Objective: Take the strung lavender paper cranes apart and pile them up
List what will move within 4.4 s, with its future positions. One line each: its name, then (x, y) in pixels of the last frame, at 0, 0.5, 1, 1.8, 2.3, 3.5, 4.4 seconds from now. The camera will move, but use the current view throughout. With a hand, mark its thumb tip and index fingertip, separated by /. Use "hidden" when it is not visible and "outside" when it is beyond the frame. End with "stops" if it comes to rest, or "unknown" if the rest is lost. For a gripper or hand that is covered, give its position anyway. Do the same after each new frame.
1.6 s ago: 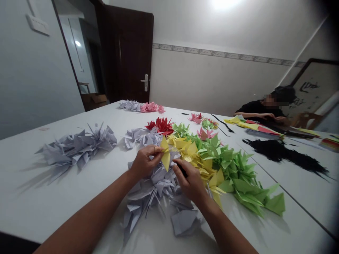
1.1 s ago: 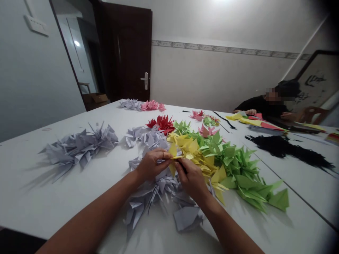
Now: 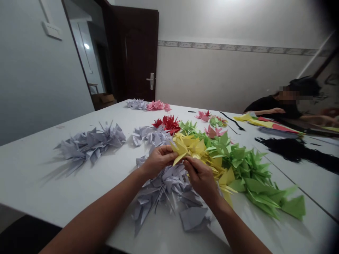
small black thread snips: (191, 165) (192, 164) (192, 166) (191, 165) (189, 168) (184, 171) (211, 155)
yellow paper crane: (180, 150) (116, 124) (93, 127) (103, 141) (103, 141) (173, 129) hidden
string of yellow paper cranes: (209, 161) (209, 161) (209, 161) (209, 161) (209, 161) (209, 161) (198, 154)
left hand: (181, 154)/(180, 153) (120, 127)/(117, 127) (118, 130)/(108, 119) (142, 144)/(140, 138) (144, 143)/(141, 133) (174, 129)/(175, 125) (205, 186)/(206, 172)
right hand: (186, 162)/(180, 159) (186, 163)/(184, 158) (185, 164)/(183, 159) (185, 163)/(182, 156) (181, 166)/(181, 160) (176, 171)/(175, 167) (207, 151)/(204, 144)

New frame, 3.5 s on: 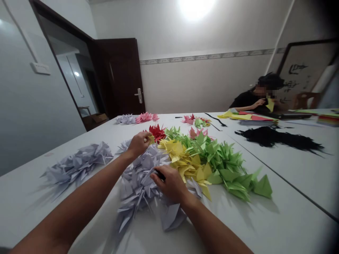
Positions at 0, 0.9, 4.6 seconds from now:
small black thread snips: (160, 175) (182, 155) hidden
string of green paper cranes: (222, 161) (222, 161) (214, 156)
string of yellow paper cranes: (186, 161) (177, 157) (187, 161)
left hand: (150, 138)/(153, 134) (171, 183)/(173, 171) unknown
right hand: (152, 176)/(152, 172) (177, 153)/(176, 147) (189, 135)/(190, 133)

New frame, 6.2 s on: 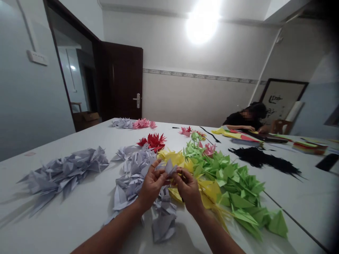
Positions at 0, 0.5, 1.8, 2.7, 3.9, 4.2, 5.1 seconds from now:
small black thread snips: (183, 179) hidden (179, 187) (177, 185) (183, 183) (182, 185) (178, 187)
lavender paper crane: (169, 169) (167, 170) (170, 177) (165, 169) hidden hidden hidden
left hand: (170, 171)/(163, 160) (164, 174)/(160, 166) (169, 181)/(166, 172) (164, 178)/(161, 169) (70, 160)/(59, 154) (143, 183)/(144, 181) (153, 169)/(150, 168)

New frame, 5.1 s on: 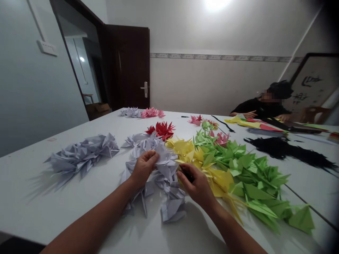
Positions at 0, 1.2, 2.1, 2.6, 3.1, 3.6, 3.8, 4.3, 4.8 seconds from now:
small black thread snips: (187, 174) (186, 178) (185, 178) (186, 177) (184, 182) (183, 182) (183, 182) (183, 182) (185, 178)
lavender paper crane: (165, 158) (170, 164) (174, 168) (171, 164) (101, 133) (99, 144) hidden hidden hidden
left hand: (161, 155)/(157, 155) (161, 170)/(167, 171) (165, 175)/(172, 172) (163, 172)/(170, 167) (102, 136)/(99, 137) (100, 140)/(94, 141) (129, 150)/(128, 148) (132, 160)/(134, 160) (158, 159)/(156, 154)
right hand: (179, 173)/(179, 167) (178, 177)/(177, 171) (177, 176)/(180, 176) (177, 176)/(180, 173) (175, 184)/(178, 178) (175, 183)/(178, 179) (175, 182)/(178, 179) (175, 182)/(177, 179) (178, 179)/(177, 170)

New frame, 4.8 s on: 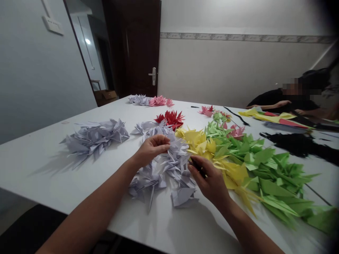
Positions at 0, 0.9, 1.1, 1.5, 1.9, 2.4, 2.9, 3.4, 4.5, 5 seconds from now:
small black thread snips: (198, 167) (193, 170) (194, 169) (193, 170) (192, 171) (191, 172) (192, 172) (193, 170) (208, 162) (207, 161)
lavender paper crane: (174, 145) (182, 153) (183, 154) (181, 153) (179, 150) (180, 151) (180, 152) (181, 153) (133, 125) (137, 129)
left hand: (171, 146)/(168, 141) (181, 157)/(179, 151) (182, 159)/(181, 154) (181, 155)/(179, 151) (176, 148)/(172, 147) (178, 149)/(175, 148) (177, 150)/(175, 149) (179, 152)/(175, 150) (130, 127)/(124, 122) (134, 131)/(127, 124)
right hand: (190, 167)/(190, 158) (187, 170)/(182, 163) (187, 169)/(182, 164) (186, 170)/(183, 162) (186, 171)/(183, 163) (184, 171)/(182, 164) (184, 171)/(182, 163) (185, 170)/(183, 163) (200, 159)/(201, 153) (200, 158)/(202, 153)

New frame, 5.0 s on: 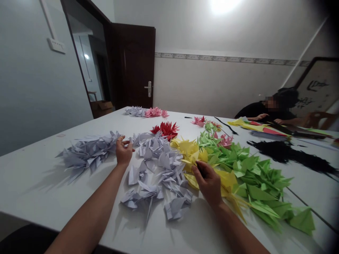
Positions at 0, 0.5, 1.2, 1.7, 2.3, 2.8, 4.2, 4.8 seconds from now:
small black thread snips: (200, 170) (200, 171) (198, 173) (196, 173) (196, 174) (196, 175) (197, 175) (194, 175)
lavender paper crane: hidden hidden hidden hidden hidden hidden (148, 151) (156, 146)
left hand: (131, 143)/(125, 137) (134, 145)/(129, 140) (135, 145)/(132, 142) (135, 146)/(132, 142) (135, 147)/(133, 143) (131, 143)/(127, 138) (147, 149)/(147, 145) (153, 148)/(152, 143)
right hand: (193, 168)/(195, 163) (193, 169)/(194, 165) (191, 171)/(191, 167) (190, 171)/(190, 168) (189, 172)/(189, 169) (189, 174)/(189, 170) (189, 173)/(190, 170) (188, 175)/(185, 168)

